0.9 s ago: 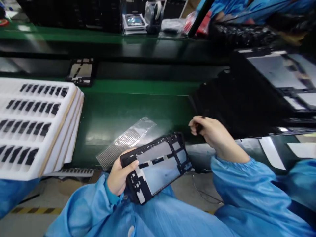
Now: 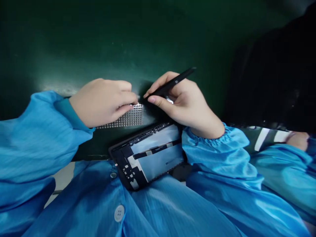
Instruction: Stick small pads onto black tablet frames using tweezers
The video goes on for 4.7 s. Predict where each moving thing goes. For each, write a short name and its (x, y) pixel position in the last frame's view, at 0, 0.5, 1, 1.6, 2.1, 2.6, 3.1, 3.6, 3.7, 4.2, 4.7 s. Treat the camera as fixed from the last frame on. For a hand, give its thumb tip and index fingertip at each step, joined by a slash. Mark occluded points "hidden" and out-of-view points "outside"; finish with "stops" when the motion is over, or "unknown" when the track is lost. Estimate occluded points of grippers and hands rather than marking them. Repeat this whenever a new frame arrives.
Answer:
black tweezers: (169, 85) (170, 83) (165, 151) (170, 90) (169, 90) (175, 149) (169, 92) (184, 92) (219, 113) (210, 133) (172, 94)
clear sheet of small pads: (132, 113) (134, 114) (135, 114) (134, 115) (134, 115) (136, 115) (134, 115) (135, 115) (135, 114) (139, 113) (135, 115)
right hand: (143, 100)/(147, 95) (147, 103)/(153, 98) (143, 144)/(146, 145) (143, 103)/(149, 97) (145, 105)/(152, 103) (148, 143)/(153, 142) (145, 109)/(150, 100) (160, 105)/(163, 103) (182, 111)/(185, 111) (182, 125)/(188, 125) (144, 110)/(151, 101)

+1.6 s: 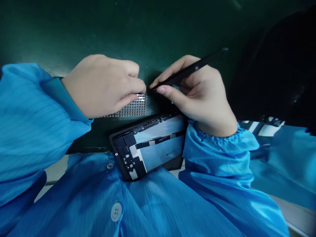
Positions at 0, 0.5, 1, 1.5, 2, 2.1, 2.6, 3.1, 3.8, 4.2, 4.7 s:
black tweezers: (188, 71) (189, 70) (185, 141) (186, 75) (206, 74) (244, 100) (224, 124) (189, 77) (228, 120) (235, 123) (190, 79)
clear sheet of small pads: (137, 104) (137, 104) (140, 103) (138, 104) (138, 103) (139, 102) (144, 100) (139, 104) (144, 101) (145, 102) (140, 104)
left hand: (135, 93)/(133, 92) (132, 92)/(133, 91) (137, 90)/(135, 89) (135, 89)/(135, 89) (135, 89)/(134, 89) (135, 89)/(135, 89) (142, 90)/(134, 87) (137, 90)/(135, 91) (142, 89)/(135, 88) (141, 90)/(136, 87) (138, 89)/(135, 89)
right hand: (153, 88)/(159, 81) (157, 90)/(163, 88) (153, 135)/(160, 133) (154, 95)/(159, 85) (174, 90)/(175, 88) (198, 99)/(200, 99) (192, 115)/(199, 115) (153, 96)/(159, 87) (200, 111)/(206, 113) (198, 111)/(203, 110) (158, 102)/(159, 92)

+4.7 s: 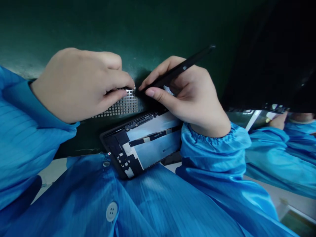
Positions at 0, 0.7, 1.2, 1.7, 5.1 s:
black tweezers: (175, 71) (240, 140) (228, 156) (223, 163) (206, 147)
clear sheet of small pads: (127, 103) (133, 97) (133, 97) (133, 97) hidden
black tablet frame: (144, 140) hidden hidden (161, 133) (186, 111)
right hand: (141, 101)/(145, 88) (221, 138)/(219, 137) (205, 147)/(210, 148) (209, 157)/(202, 160) (189, 155)/(197, 140)

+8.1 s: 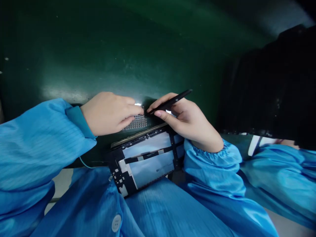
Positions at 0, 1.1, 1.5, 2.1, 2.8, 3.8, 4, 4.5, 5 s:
black tweezers: (169, 102) (166, 148) (174, 109) (172, 145) (185, 121) (198, 141) (196, 141) (179, 115) (176, 115)
left hand: (132, 117)/(137, 115) (131, 113)/(139, 111) (132, 113)/(138, 111) (133, 113)/(139, 111) (133, 113)/(139, 111) (136, 112)/(141, 109) (138, 113)/(139, 110) (135, 113)/(135, 110) (136, 114)/(137, 112)
right hand: (153, 113)/(150, 111) (142, 145)/(143, 137) (155, 118)/(152, 113) (154, 141)/(156, 137) (155, 128)/(154, 122) (177, 135)/(179, 133) (173, 136)/(176, 132) (158, 123)/(156, 117) (156, 122)/(154, 118)

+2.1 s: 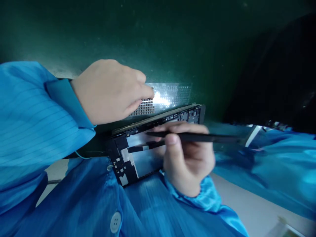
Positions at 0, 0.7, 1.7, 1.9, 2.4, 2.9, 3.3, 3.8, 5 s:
black tweezers: (195, 137) (220, 105) (224, 133) (220, 132) (205, 98) (200, 98) (213, 98) (231, 129) (256, 149)
clear sheet of small pads: (144, 102) (144, 103) (146, 101) (146, 101) (144, 102) (145, 102) (144, 101) (147, 100) (133, 95)
black tablet frame: (156, 145) (156, 145) (156, 145) (156, 145) (156, 145) (156, 145) (156, 145) (156, 145) (164, 147)
left hand: (139, 96)/(145, 95) (139, 95)/(145, 94) (145, 93)/(147, 92) (147, 94)/(145, 93) (142, 95)/(140, 93) (144, 96)/(142, 95) (142, 94)/(143, 94) (148, 95)/(144, 91) (159, 129)/(130, 106)
right hand: (169, 132)/(173, 126) (169, 116)/(171, 107) (194, 125)/(198, 122) (188, 125)/(194, 121) (173, 108)/(171, 102) (170, 108)/(167, 102) (180, 106)/(179, 103) (197, 121)/(204, 117) (236, 146)/(231, 144)

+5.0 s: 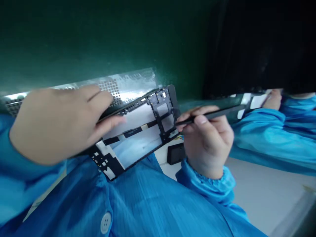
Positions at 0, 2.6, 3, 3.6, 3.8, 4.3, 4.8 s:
black tweezers: (210, 115) hidden hidden (231, 61) (245, 48) (113, 33) (116, 33)
clear sheet of small pads: (94, 92) (82, 104) (84, 92) (69, 99) (69, 99) (101, 96) (103, 96)
black tablet frame: hidden hidden hidden (147, 144) (140, 142) (131, 135) (131, 135)
left hand: (120, 118)/(102, 104) (111, 110)/(104, 105) (103, 95)/(99, 99) (117, 147)/(104, 120) (98, 151)/(61, 121) (101, 95)/(99, 89) (100, 89)/(97, 85)

